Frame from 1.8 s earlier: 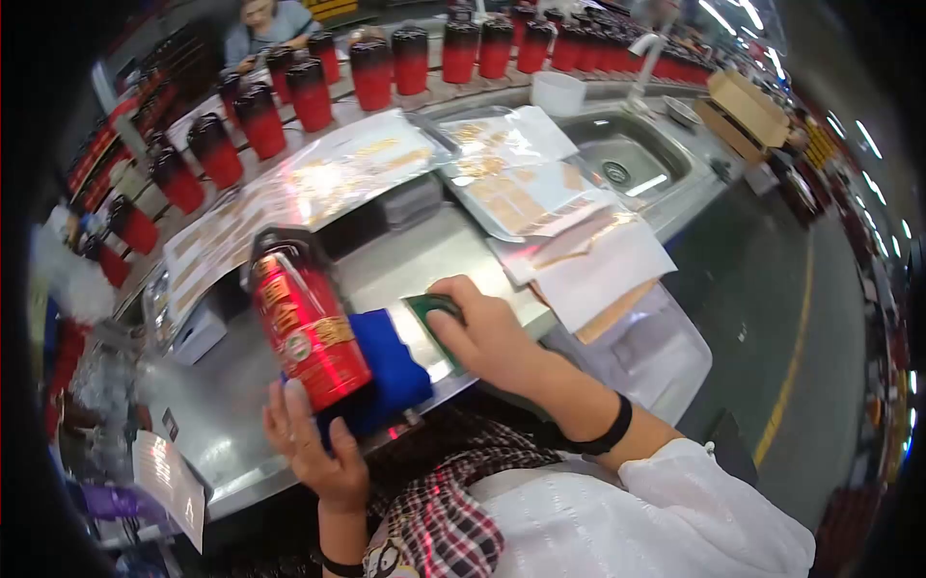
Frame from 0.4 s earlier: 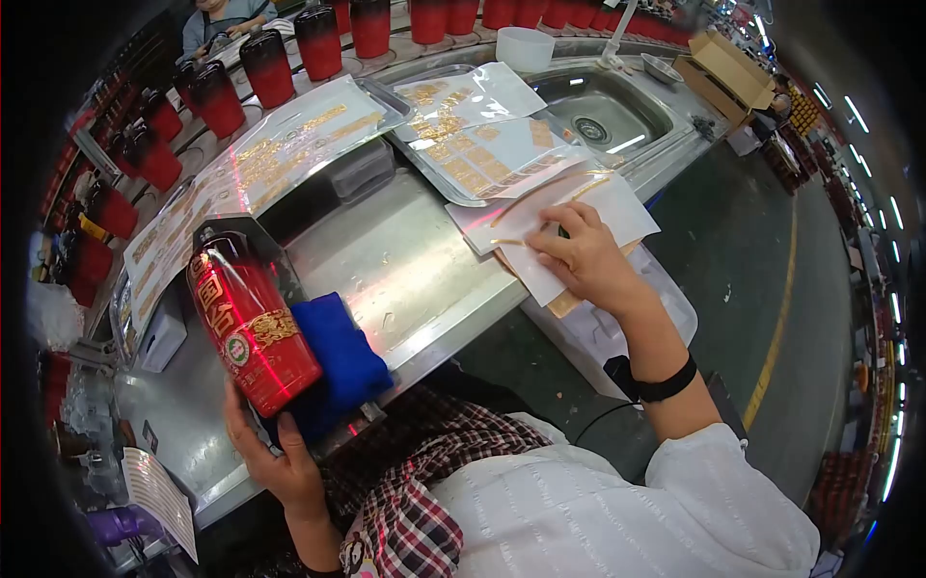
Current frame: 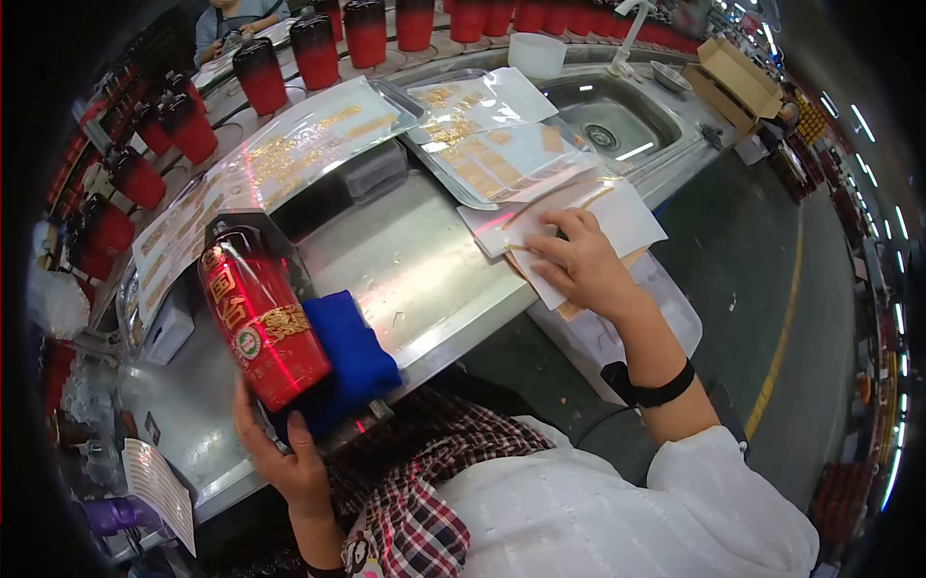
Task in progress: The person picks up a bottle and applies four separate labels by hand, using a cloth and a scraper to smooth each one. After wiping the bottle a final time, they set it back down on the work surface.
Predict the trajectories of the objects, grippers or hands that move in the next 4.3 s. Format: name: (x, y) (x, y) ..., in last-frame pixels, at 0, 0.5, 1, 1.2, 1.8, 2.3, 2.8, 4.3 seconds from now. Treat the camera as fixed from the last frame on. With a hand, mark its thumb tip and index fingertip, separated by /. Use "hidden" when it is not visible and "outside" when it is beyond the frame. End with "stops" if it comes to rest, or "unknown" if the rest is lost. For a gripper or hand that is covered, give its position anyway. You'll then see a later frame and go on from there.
red and black bottle: (263, 314) (245, 314) (215, 333) (230, 335) (231, 327) (224, 333) (233, 328) (228, 324)
thin gold strip label: (521, 249) (487, 263) (256, 455) (251, 438) (239, 424) (225, 424) (238, 414) (235, 402)
left hand: (291, 411)/(241, 381) (293, 403)/(245, 371) (295, 438)/(267, 401) (281, 427)/(280, 426) (263, 413)/(262, 415) (270, 409)/(215, 377) (267, 402)/(224, 366) (252, 395)/(216, 365)
right hand: (541, 265)/(537, 249) (525, 274)/(527, 269) (325, 422)/(317, 405) (306, 416)/(307, 400) (295, 401)/(300, 387) (284, 399)/(293, 386) (297, 391)/(308, 377) (292, 381)/(305, 371)

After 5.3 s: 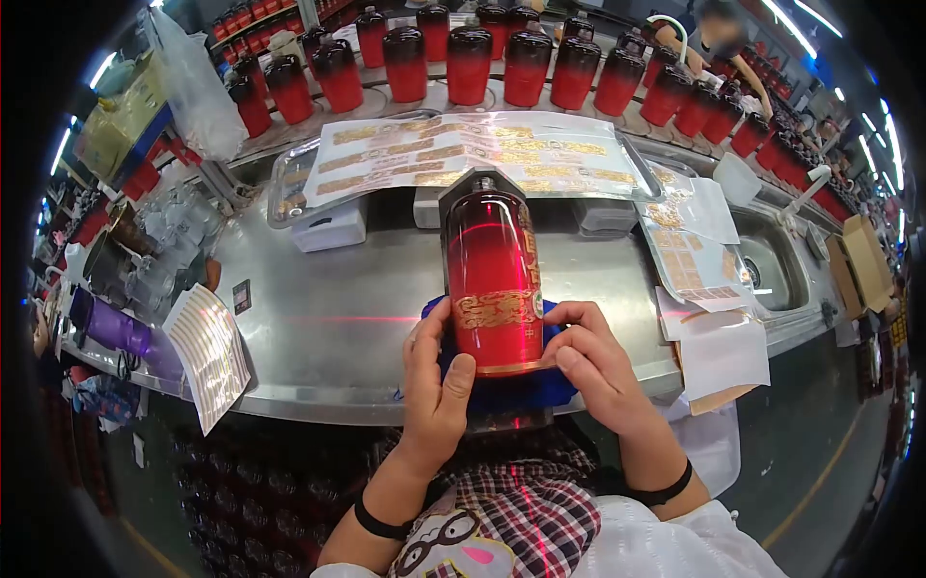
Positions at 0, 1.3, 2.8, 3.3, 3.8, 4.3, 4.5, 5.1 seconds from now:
red and black bottle: (493, 282) (496, 285) (512, 283) stops
thin gold strip label: (512, 368) (509, 371) (560, 369) (559, 367) (557, 368) (550, 368) stops
left hand: (468, 355)/(448, 305) (473, 375)/(450, 348) (510, 406)/(527, 410) (519, 399)/(533, 407) (519, 395)/(530, 403) (512, 396)/(524, 404) (514, 397)/(528, 405) (513, 399)/(530, 398)
right hand: (561, 356)/(550, 364) (538, 373)/(553, 368) (588, 375)/(589, 372) (585, 373)/(590, 371) (581, 373)/(587, 369) stops

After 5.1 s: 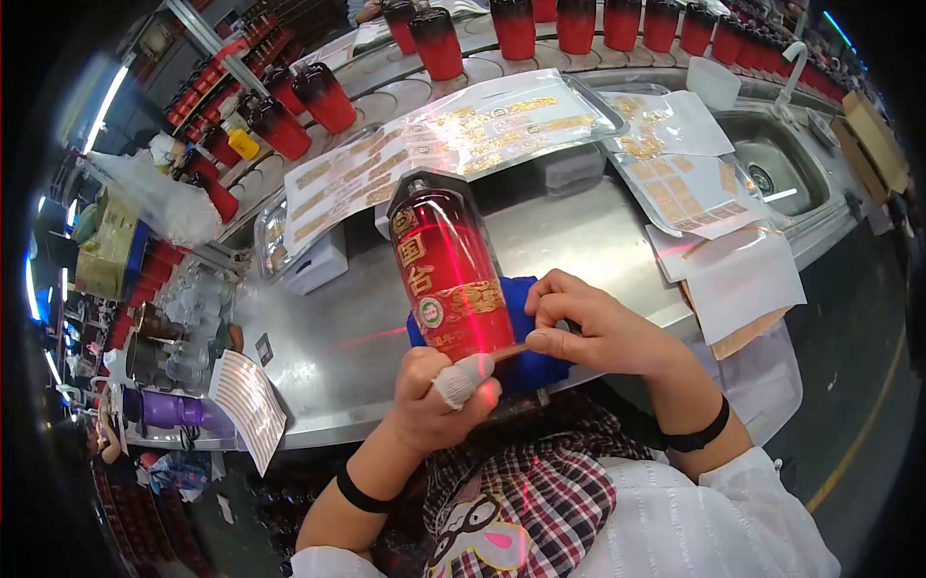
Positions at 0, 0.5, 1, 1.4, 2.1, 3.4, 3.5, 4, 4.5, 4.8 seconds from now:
thin gold strip label: (506, 351) (509, 351) (504, 352) (503, 354) (505, 351) hidden hidden (494, 356) (486, 364) (499, 356)
left hand: (484, 387)/(491, 385) (476, 386)/(485, 390) (478, 389)/(483, 394) (478, 392)/(488, 392) (481, 389)/(493, 386) (501, 379)/(512, 380) (504, 378)/(515, 377) (480, 355)/(471, 319) (459, 365)/(409, 315) (485, 350)/(418, 302)
right hand: (531, 348)/(548, 340) (533, 345)/(544, 340) (533, 350)/(544, 338) (530, 351)/(539, 337) (527, 350)/(538, 338) (524, 349)/(536, 339) (525, 349)/(537, 338) (523, 350)/(534, 337) (515, 372)/(532, 351) (513, 367)/(530, 348)

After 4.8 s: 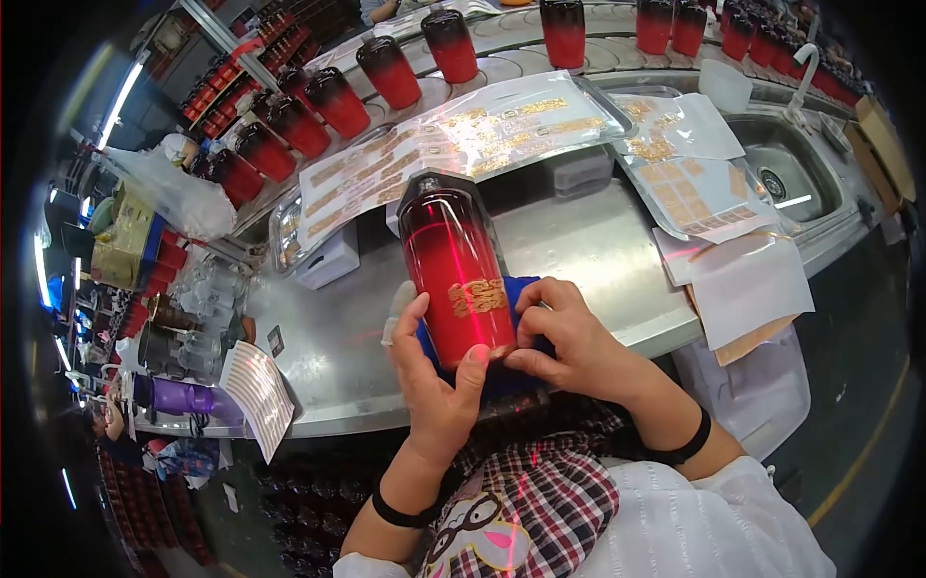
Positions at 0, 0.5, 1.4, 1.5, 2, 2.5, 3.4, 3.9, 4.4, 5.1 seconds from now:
dark green scraper: hidden hidden hidden hidden hidden hidden (520, 342) (522, 346) (525, 345) (569, 319)
thin gold strip label: (498, 353) (502, 351) (501, 350) (501, 351) (498, 352) (499, 350) (475, 364) (468, 365) (473, 363) (490, 355)
left hand: (484, 346)/(422, 298) (489, 344)/(422, 294) (485, 347)/(419, 293) (485, 346)/(419, 292) (476, 385)/(489, 384) (475, 389)/(488, 388) (481, 359)/(443, 308) (474, 364)/(416, 312) (492, 349)/(427, 283) (492, 353)/(456, 293)

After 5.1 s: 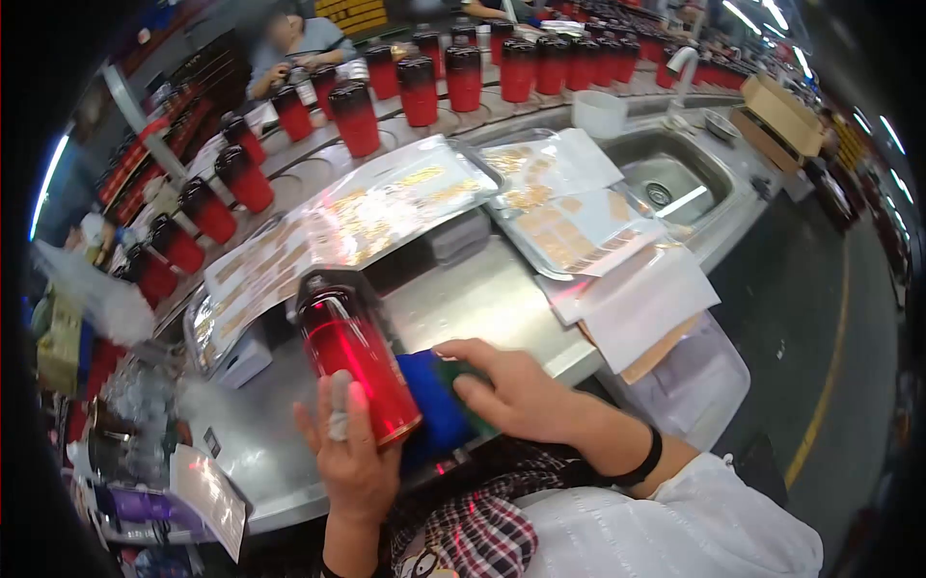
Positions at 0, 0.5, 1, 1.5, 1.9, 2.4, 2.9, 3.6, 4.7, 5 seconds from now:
red and black bottle: (356, 361) (358, 356) (357, 357) (357, 359) (357, 357) (313, 358) stops
dark green scraper: (460, 387) hidden hidden hidden hidden hidden hidden (442, 367) hidden hidden
square gold label: (618, 207) (618, 207) (618, 206) (624, 202) (611, 180) (373, 358) (343, 375) (331, 375) (321, 389) (309, 383)
small square label backing: hidden hidden hidden hidden hidden (420, 354) (392, 383) (397, 385) (384, 397) (441, 344)
left hand: (402, 429)/(356, 384) (389, 437)/(333, 396) unknown
right hand: (464, 384)/(449, 357) (612, 210)/(589, 210) (623, 200)/(633, 200) (630, 184)/(629, 183) (607, 175)/(610, 173) (440, 330)/(441, 318) (415, 381)/(415, 371) (406, 406)/(398, 369) (405, 391)/(409, 389) (459, 342)/(463, 339)

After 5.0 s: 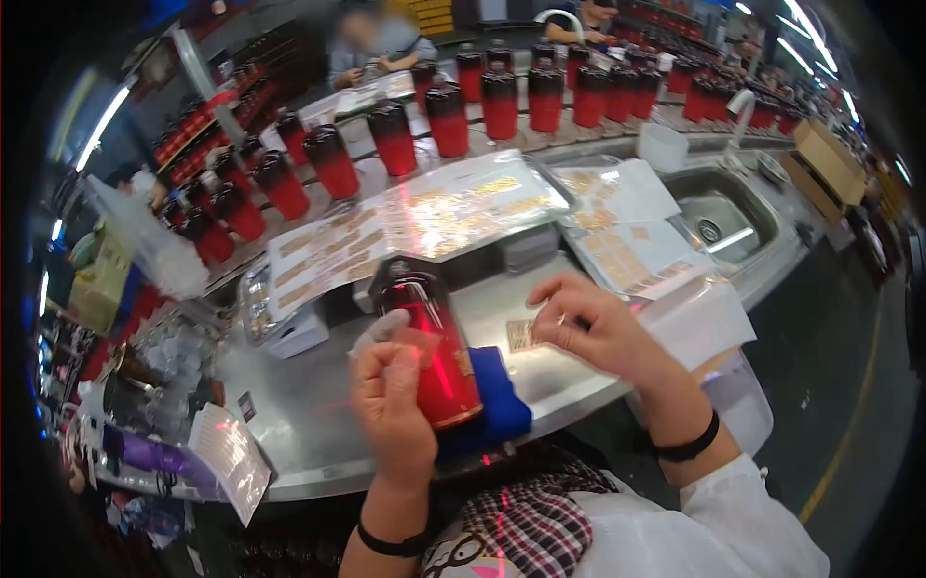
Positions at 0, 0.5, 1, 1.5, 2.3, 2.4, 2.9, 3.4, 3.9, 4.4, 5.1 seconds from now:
thin gold strip label: (460, 418) (460, 418) (457, 421) (455, 423) (449, 423) (448, 420) (446, 422) (444, 418) (445, 417) (440, 410) (441, 410)
square gold label: (417, 345) (440, 360) (478, 366) (611, 216) (417, 336) (416, 335) (416, 332) (412, 327) stops
small square label backing: (522, 335) (670, 262) hidden hidden hidden hidden hidden hidden hidden hidden hidden
left hand: (402, 350)/(413, 354) (424, 367)/(432, 362) (463, 379)/(464, 368) (459, 433)/(393, 372) (456, 423)/(383, 358) (433, 427)/(379, 357) (408, 335)/(377, 303) (399, 324)/(377, 299) (407, 320)/(379, 297) (392, 308)/(378, 292) (400, 321)/(380, 294)
right hand: (540, 335)/(542, 334) (678, 256)/(683, 250) (492, 364)/(483, 333) (618, 215)/(622, 211) (425, 329)/(435, 321) (424, 328)/(436, 319) (445, 342)/(431, 311) (438, 356)/(419, 309) (438, 363)/(420, 313) (432, 351)/(415, 301) (444, 319)/(440, 281)

